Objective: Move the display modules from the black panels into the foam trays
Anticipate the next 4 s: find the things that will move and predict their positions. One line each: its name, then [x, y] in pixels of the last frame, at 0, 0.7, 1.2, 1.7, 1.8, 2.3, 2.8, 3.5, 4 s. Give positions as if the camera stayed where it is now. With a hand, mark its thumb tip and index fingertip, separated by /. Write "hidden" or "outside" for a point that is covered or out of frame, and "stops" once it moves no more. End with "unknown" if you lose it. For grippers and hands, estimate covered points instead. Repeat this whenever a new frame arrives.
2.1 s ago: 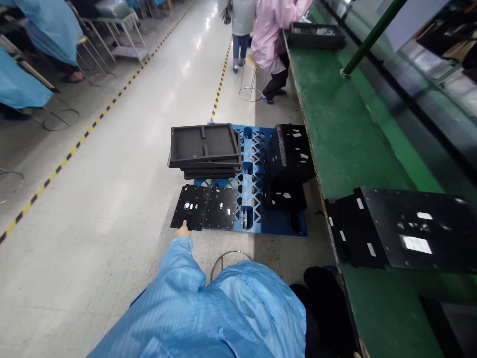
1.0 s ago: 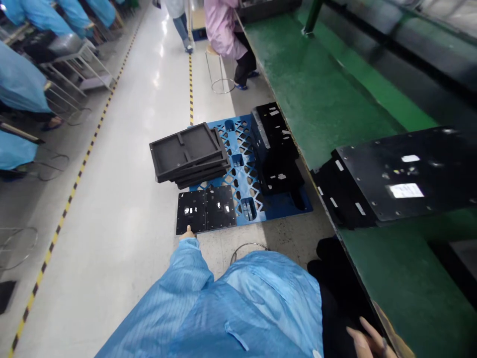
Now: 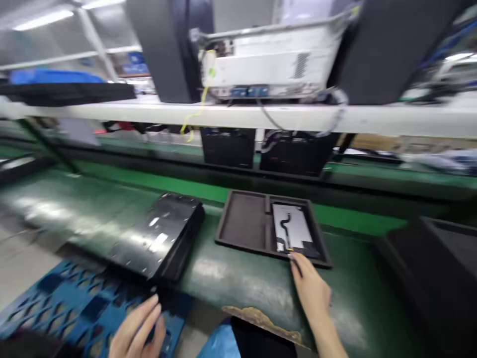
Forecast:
black panel with white labels: [155, 234] [154, 249] [169, 283] [311, 350] [311, 345] [299, 314] [299, 310] [295, 308] [298, 310]
left hand: [157, 319]/[157, 316] [140, 289]/[161, 269] [157, 339]/[187, 322] outside outside outside/[300, 328] [308, 335]/[309, 302] [324, 313]/[323, 278] outside/[330, 323]
right hand: [295, 267]/[291, 256] [259, 270]/[258, 261] [200, 277]/[202, 270] unknown

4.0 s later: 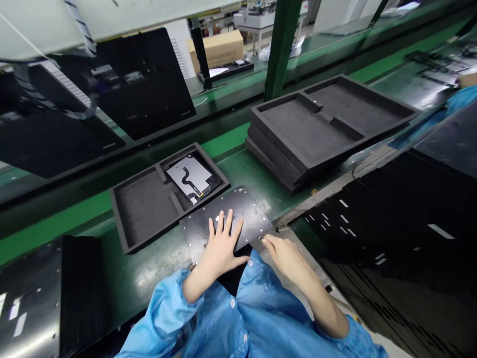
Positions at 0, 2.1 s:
display module with flex cable: [192, 177] [180, 143]
left hand: [245, 249]/[241, 215] [237, 228]/[238, 231]
right hand: [267, 240]/[265, 250] [139, 160]/[159, 152]

